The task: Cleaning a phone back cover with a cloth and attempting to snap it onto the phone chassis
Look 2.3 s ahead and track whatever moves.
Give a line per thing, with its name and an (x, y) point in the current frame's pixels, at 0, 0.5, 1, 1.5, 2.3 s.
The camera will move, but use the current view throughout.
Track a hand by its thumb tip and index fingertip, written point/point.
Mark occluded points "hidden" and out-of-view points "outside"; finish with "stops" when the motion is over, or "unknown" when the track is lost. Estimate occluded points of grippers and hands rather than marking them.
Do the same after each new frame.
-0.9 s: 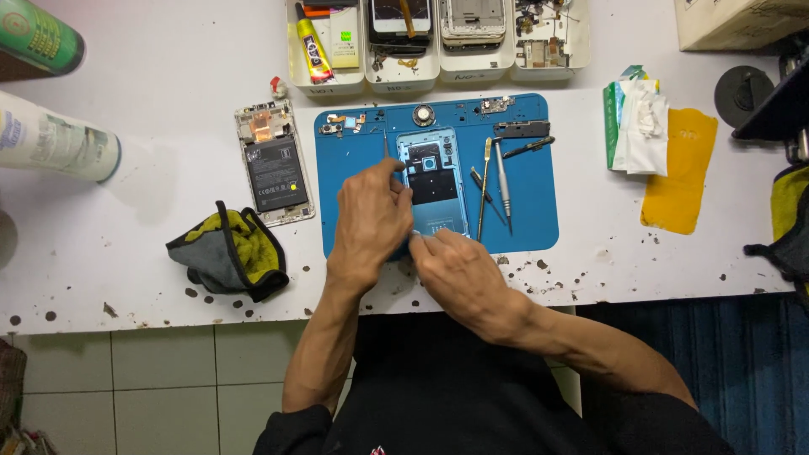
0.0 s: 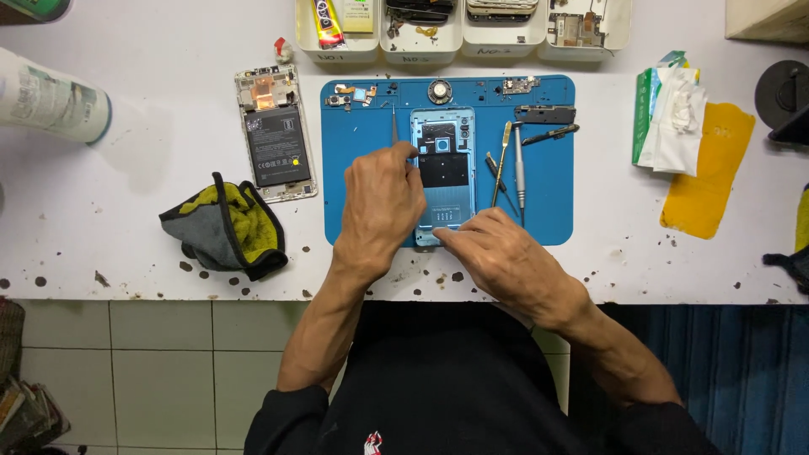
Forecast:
left hand: (408, 172)/(415, 155) (417, 182)/(420, 163) (425, 242)/(421, 222) (422, 241)/(419, 222) (418, 243)/(413, 218)
right hand: (452, 243)/(436, 234) (457, 240)/(443, 227) (479, 239)/(476, 220) (479, 236)/(479, 213) (483, 206)/(497, 185)

